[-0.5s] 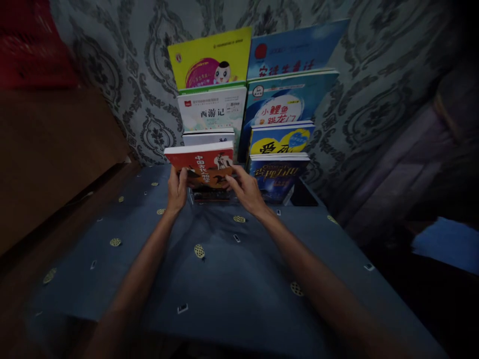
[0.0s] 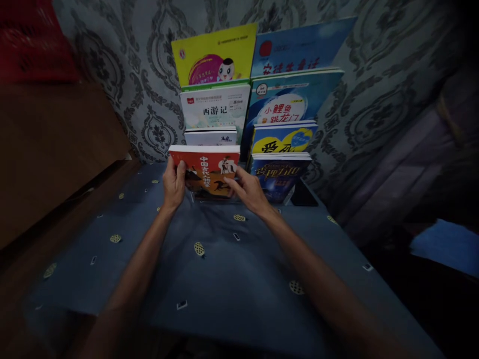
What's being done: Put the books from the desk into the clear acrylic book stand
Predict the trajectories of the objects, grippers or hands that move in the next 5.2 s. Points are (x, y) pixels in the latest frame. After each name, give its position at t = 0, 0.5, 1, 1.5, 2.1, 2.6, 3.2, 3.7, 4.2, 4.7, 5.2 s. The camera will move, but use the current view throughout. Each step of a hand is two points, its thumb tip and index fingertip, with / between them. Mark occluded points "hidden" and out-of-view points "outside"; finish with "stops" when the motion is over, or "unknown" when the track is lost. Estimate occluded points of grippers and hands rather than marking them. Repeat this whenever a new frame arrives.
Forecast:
red-orange book with horse illustrations: (207, 172) (208, 191) (209, 185) (214, 172) (212, 169) (212, 169) (210, 167) (207, 172) (212, 172) (210, 173) (212, 177)
right hand: (223, 179)/(222, 175) (220, 186)/(221, 185) (222, 177)/(222, 170) (228, 166)/(229, 159) (227, 164)/(230, 155) (226, 164)/(228, 153) (227, 165)/(227, 151) (227, 171)/(223, 157) (229, 169)/(226, 162) (226, 169)/(225, 162) (229, 172)/(226, 166)

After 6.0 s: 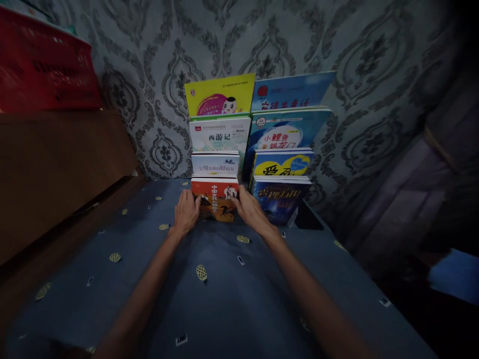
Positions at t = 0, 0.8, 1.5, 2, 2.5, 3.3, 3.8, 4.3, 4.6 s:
left hand: (199, 195)/(196, 196) (198, 191)/(199, 193) (198, 190)/(200, 191) (197, 193)/(199, 195) (198, 193)/(200, 196) (198, 193)/(199, 181) stops
right hand: (232, 197)/(232, 196) (233, 198)/(232, 195) (232, 199)/(232, 195) (231, 196)/(234, 179) (234, 193)/(235, 176) (233, 184)/(236, 175) (232, 184)/(236, 175) stops

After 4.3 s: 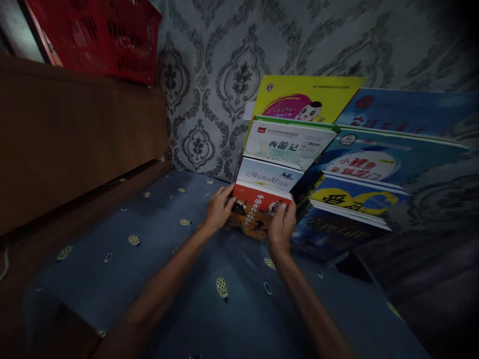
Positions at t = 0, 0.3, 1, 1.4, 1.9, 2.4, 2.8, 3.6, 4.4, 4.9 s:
left hand: (234, 197)/(239, 183) (233, 197)/(237, 184) (235, 191)/(238, 178) (217, 172)/(228, 168) (234, 165)/(246, 164) (230, 168)/(241, 166) (236, 201)/(244, 182) (253, 199)/(259, 184) (268, 199)/(271, 182) (246, 158)/(241, 149)
right hand: (283, 203)/(282, 192) (282, 202)/(280, 194) (286, 188)/(280, 186) (292, 185)/(286, 181) (291, 183)/(282, 180) (291, 188)/(290, 179) (278, 218)/(285, 202) (250, 257)/(251, 234) (273, 268)/(264, 248) (291, 195)/(299, 176)

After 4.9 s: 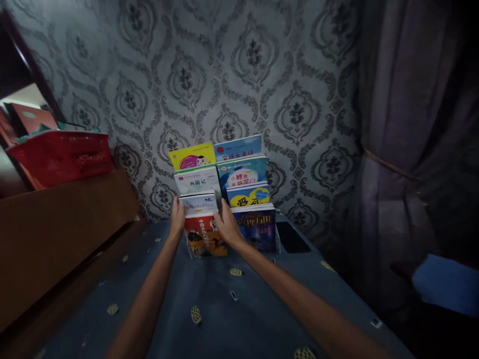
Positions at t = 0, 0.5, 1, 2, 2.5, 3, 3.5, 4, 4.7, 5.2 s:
left hand: (180, 200)/(179, 194) (182, 194)/(183, 189) (183, 190)/(186, 189) (163, 193)/(175, 192) (167, 201)/(181, 197) (174, 204)/(185, 198) (174, 205)/(184, 200) (174, 207)/(183, 200) (183, 230)/(186, 219) (183, 228)/(186, 220)
right hand: (213, 212)/(217, 198) (213, 199)/(216, 192) (214, 197)/(215, 195) (213, 200)/(217, 195) (214, 202)/(218, 198) (210, 206)/(212, 206) (211, 208)/(212, 206) (209, 212)/(211, 208) (211, 225)/(214, 221) (210, 224)/(213, 221)

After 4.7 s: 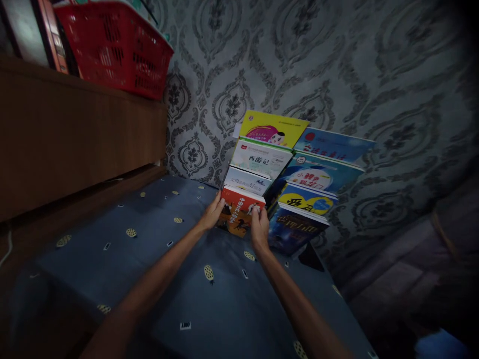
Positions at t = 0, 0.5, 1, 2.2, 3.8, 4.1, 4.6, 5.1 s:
left hand: (223, 198)/(223, 188) (223, 197)/(222, 188) (224, 193)/(226, 185) (228, 184)/(226, 177) (226, 168)/(232, 168) (217, 172)/(224, 171) (214, 194)/(222, 193) (218, 196)/(222, 194)
right hand: (255, 207)/(253, 203) (256, 206)/(252, 203) (256, 202)/(253, 199) (260, 193)/(256, 190) (264, 189)/(261, 184) (265, 197)/(263, 190) (250, 220)/(249, 213) (246, 222)/(248, 213)

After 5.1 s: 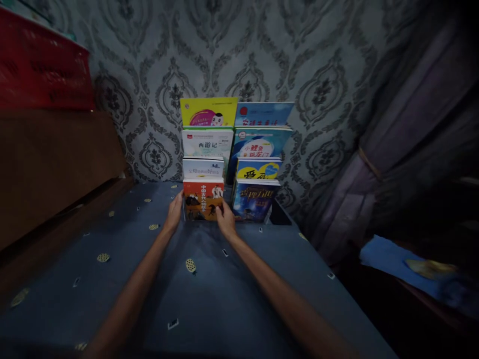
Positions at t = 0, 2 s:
left hand: (181, 192)/(187, 188) (246, 171)/(238, 166)
right hand: (216, 207)/(217, 197) (280, 166)/(275, 159)

